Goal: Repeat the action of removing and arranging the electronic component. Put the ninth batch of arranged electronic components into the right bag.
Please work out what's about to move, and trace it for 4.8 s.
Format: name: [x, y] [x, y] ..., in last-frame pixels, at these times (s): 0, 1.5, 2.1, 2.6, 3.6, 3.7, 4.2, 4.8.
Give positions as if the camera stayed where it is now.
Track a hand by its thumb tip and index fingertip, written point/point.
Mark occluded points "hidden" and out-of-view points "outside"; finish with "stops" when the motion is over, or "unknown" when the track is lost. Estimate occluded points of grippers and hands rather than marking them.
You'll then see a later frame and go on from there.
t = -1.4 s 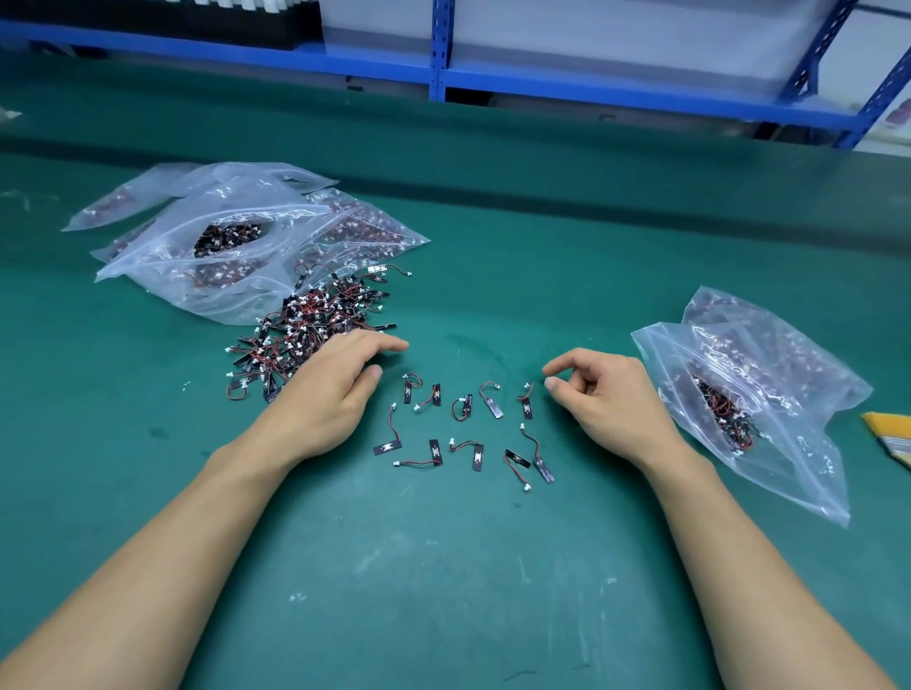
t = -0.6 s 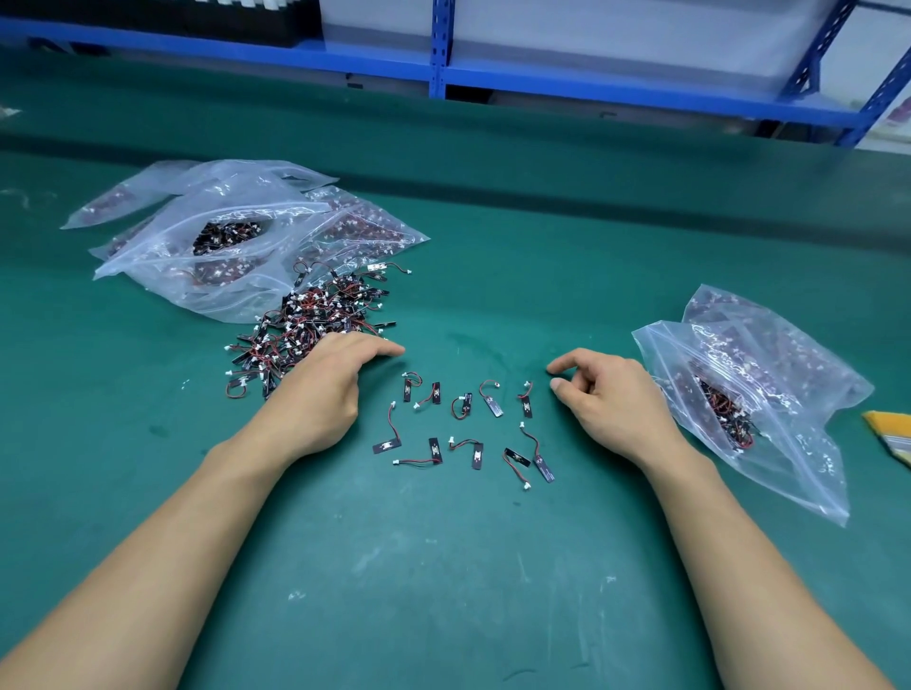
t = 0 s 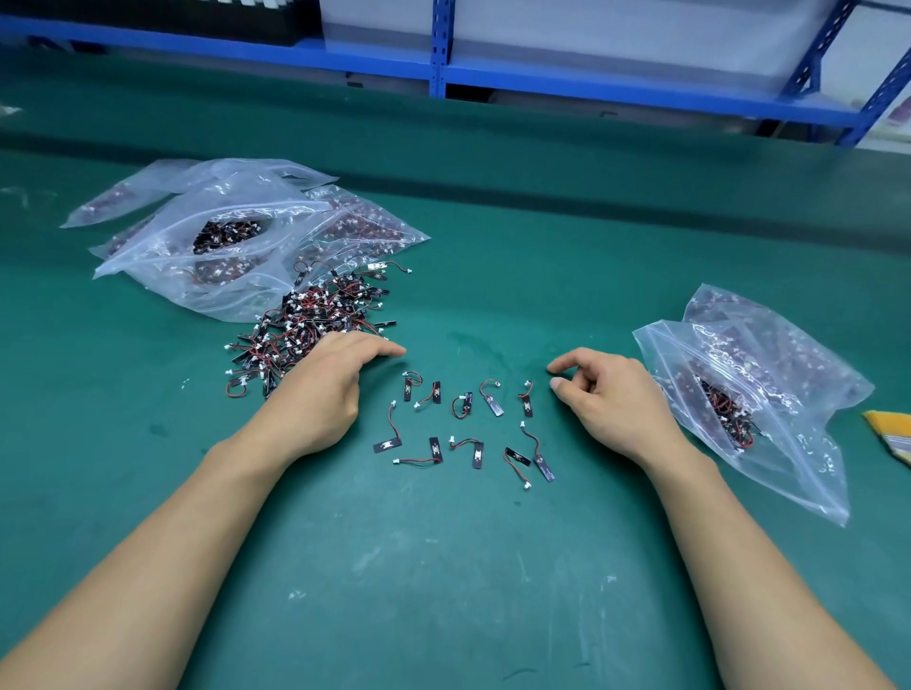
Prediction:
left hand: [335, 374]/[395, 345] [341, 372]/[397, 350] [343, 371]/[397, 350] [342, 372]/[397, 351] [474, 436]/[467, 361] [490, 454]/[480, 364] [411, 354]/[405, 312] [499, 502]/[489, 352]

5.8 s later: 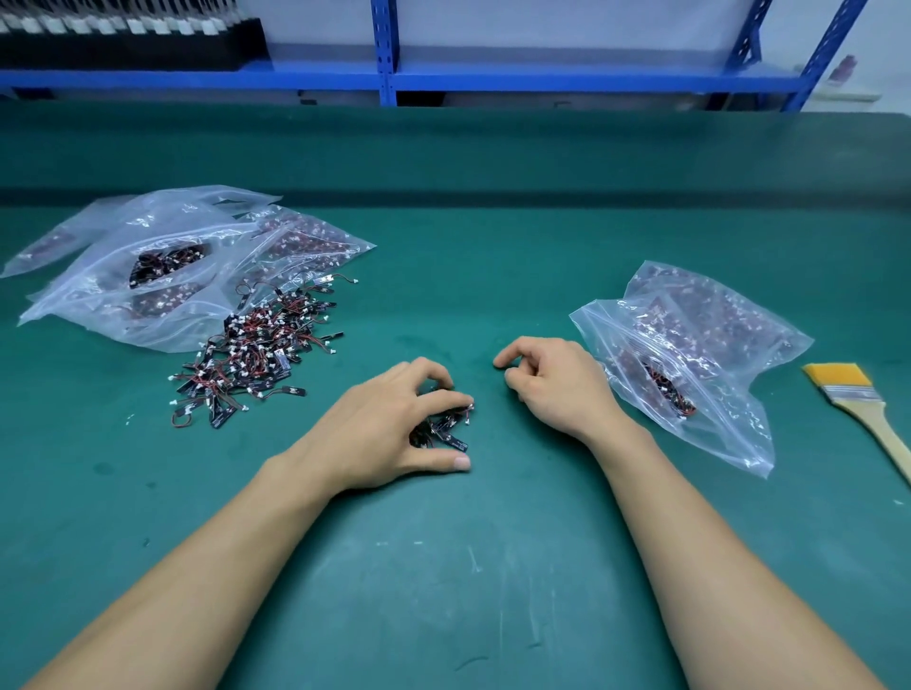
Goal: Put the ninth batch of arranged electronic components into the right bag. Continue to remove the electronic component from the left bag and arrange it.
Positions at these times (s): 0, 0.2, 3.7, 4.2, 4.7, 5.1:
batch of small wired circuit boards: [441, 427] [439, 417] hidden [669, 380] hidden hidden
left hand: [473, 457]/[473, 400] [461, 424]/[460, 407] unknown

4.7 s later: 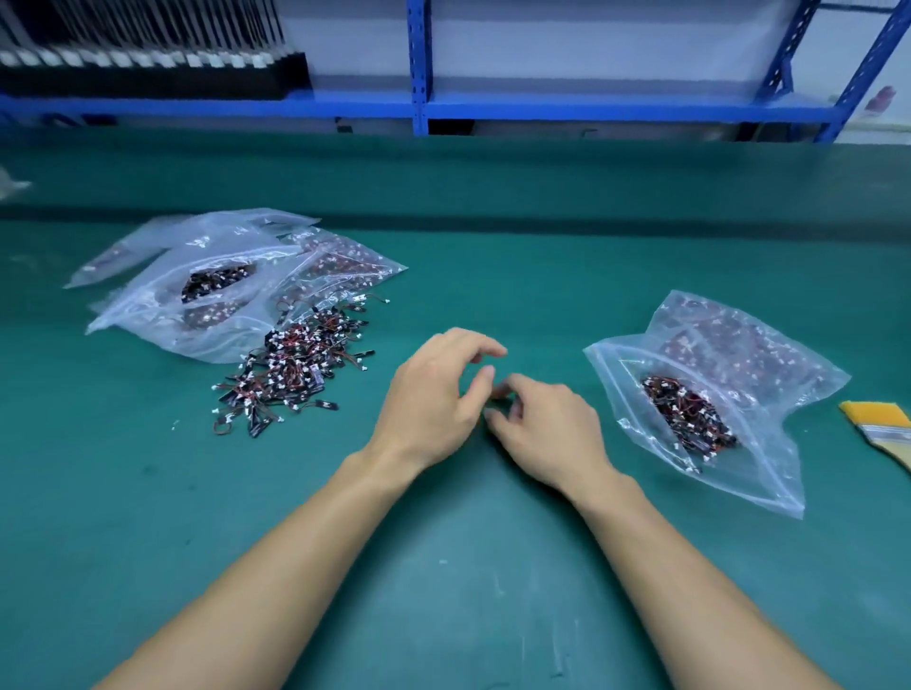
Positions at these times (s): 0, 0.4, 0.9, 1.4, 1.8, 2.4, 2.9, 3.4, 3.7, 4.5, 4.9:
small black wired circuit board: hidden hidden [404, 384] [404, 384] [404, 384] [404, 384] [404, 384] [428, 385] [441, 391] [432, 388] [430, 389]
small black wired circuit board: hidden hidden hidden [474, 378] [474, 378] [474, 378] [474, 378] [472, 382] [493, 393] stops
small black wired circuit board: hidden hidden hidden hidden hidden hidden [459, 366] [440, 385] [427, 385] [409, 387] [409, 387]
small black wired circuit board: hidden hidden hidden hidden hidden hidden hidden hidden hidden [355, 392] [435, 403]
left hand: [486, 371]/[500, 355] [454, 415]/[443, 358] [434, 401]/[406, 350] [429, 398]/[400, 346] [416, 364]/[362, 327] [452, 405]/[451, 350] [415, 372]/[383, 329] [439, 403]/[446, 365] [424, 401]/[426, 369] [340, 375]/[354, 368] [407, 389]/[419, 339]
right hand: [490, 409]/[495, 396] [491, 404]/[496, 399] [492, 405]/[498, 403] [492, 405]/[496, 402] [494, 403]/[497, 407] [492, 403]/[496, 404] [503, 401]/[499, 403] [464, 413]/[464, 365] [486, 404]/[486, 386] stops

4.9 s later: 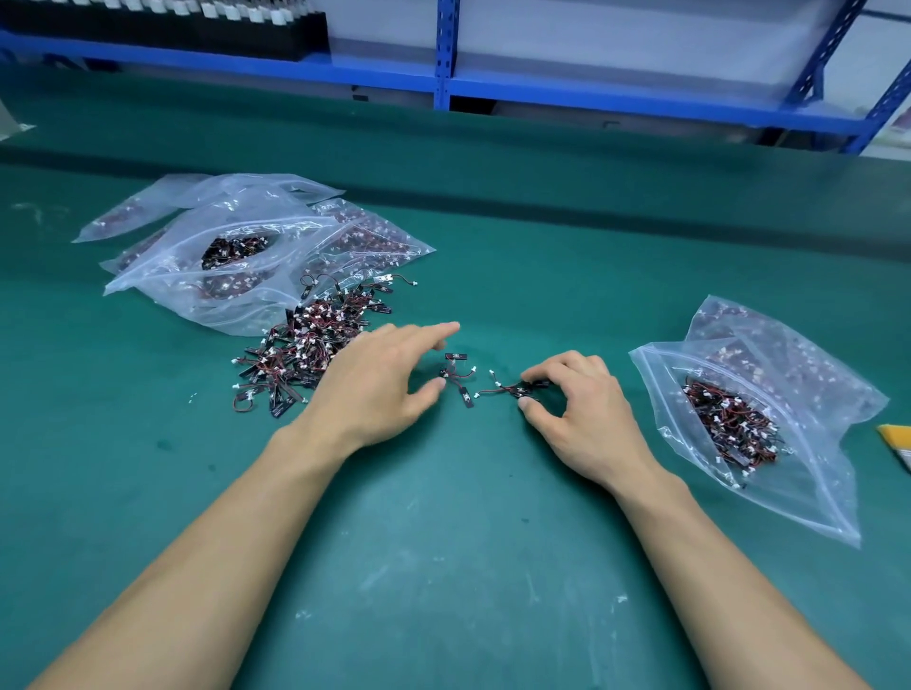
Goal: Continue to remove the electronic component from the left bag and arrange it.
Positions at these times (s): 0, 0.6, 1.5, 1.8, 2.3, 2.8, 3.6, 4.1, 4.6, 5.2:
small black wired circuit board: [515, 391] [517, 392] [517, 394] [516, 393] [519, 392] [519, 392] [521, 394] [522, 390] [535, 394] [518, 396]
small black wired circuit board: [532, 386] [534, 385] [534, 389] [534, 389] [535, 389] [536, 389] [537, 390] [537, 390] [542, 393] [551, 387]
small black wired circuit board: [455, 357] [455, 357] [429, 365] [423, 367] [416, 373] [421, 385] hidden hidden [417, 370] [417, 370]
left hand: [440, 378]/[455, 327] [387, 356]/[404, 332] [425, 367]/[431, 354] [425, 367]/[422, 362] [415, 369]/[416, 367] [407, 381]/[431, 376] [439, 393]/[460, 380] [455, 405]/[472, 391] [510, 429]/[526, 392] [527, 430]/[529, 396]
right hand: [522, 395]/[520, 379] [523, 395]/[519, 378] [521, 397]/[516, 381] [521, 396]/[516, 380] [523, 394]/[521, 378] [523, 397]/[521, 378] [528, 395]/[523, 379] [532, 391]/[529, 382] [545, 393]/[535, 376] [571, 391]/[571, 402]

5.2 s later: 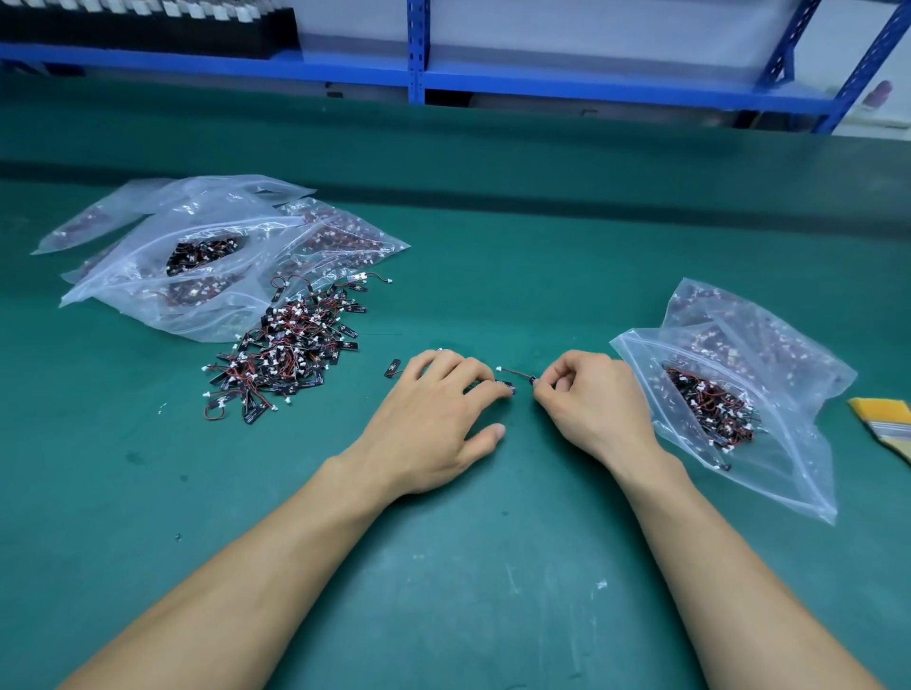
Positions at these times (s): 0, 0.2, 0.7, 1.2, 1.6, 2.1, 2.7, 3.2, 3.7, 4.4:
small black wired circuit board: [530, 378] [533, 361] [486, 381] [436, 438] stops
small black wired circuit board: hidden hidden hidden [495, 382] [500, 382] [506, 380] [504, 378] [513, 388] stops
small black wired circuit board: [391, 368] [391, 368] [391, 368] [391, 368] [396, 373] [398, 380] [401, 388] [396, 382] stops
small cluster of wired circuit boards: hidden hidden hidden hidden hidden hidden hidden hidden [332, 294] [328, 273]
left hand: [504, 423]/[506, 388] [508, 426]/[510, 383] [431, 379]/[441, 363] [374, 366]/[393, 351] [381, 374]/[404, 361] [385, 380]/[400, 380] [388, 384]/[409, 376] [345, 347]/[368, 328] [323, 302]/[334, 284] [342, 279]/[341, 254]
right hand: [548, 381]/[549, 393] [549, 369]/[551, 383] [497, 395]/[510, 408] [517, 386]/[489, 372] [510, 385]/[494, 375] [514, 383]/[520, 393] [515, 374]/[517, 386] [521, 372]/[519, 382] stops

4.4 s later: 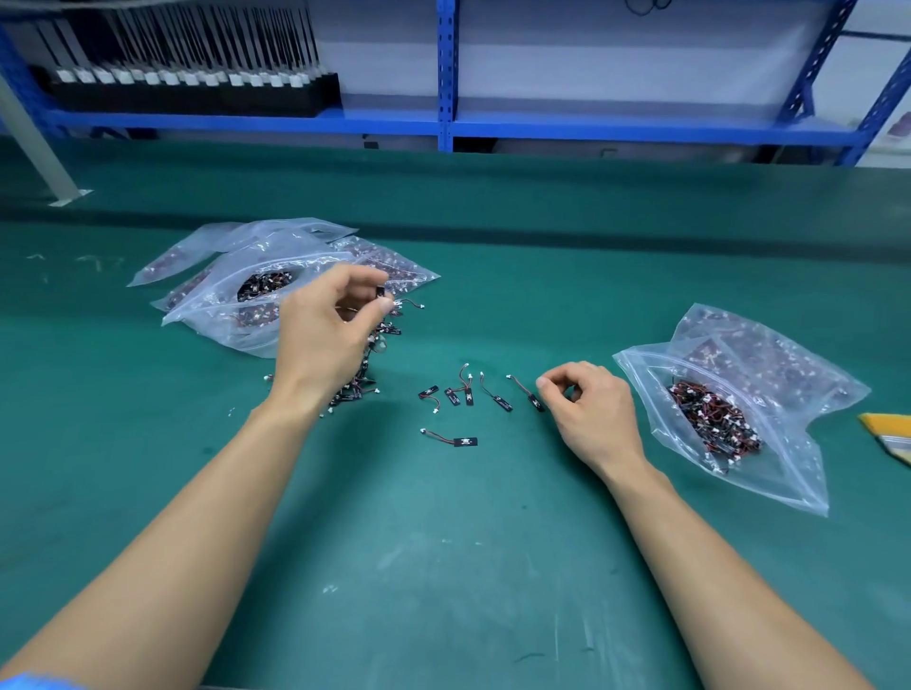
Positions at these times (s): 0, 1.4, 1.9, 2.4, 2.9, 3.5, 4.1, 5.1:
small cluster of wired circuit boards: [373, 297] [513, 456] stops
small black wired circuit board: hidden [416, 377] [416, 377] [416, 377] [413, 365] [417, 433] hidden hidden
left hand: [386, 302]/[386, 281] [495, 424]/[497, 413] [437, 379]/[447, 359] [378, 379]/[376, 364] [407, 374]/[403, 377] [410, 445]/[404, 446] [459, 453]/[471, 441] [512, 458]/[507, 431]
right hand: [542, 381]/[540, 394] [543, 382]/[541, 393] [544, 382]/[540, 393] [541, 382]/[537, 391] [544, 381]/[542, 392] [542, 381]/[540, 392] [539, 382]/[537, 392] [534, 424]/[532, 430]

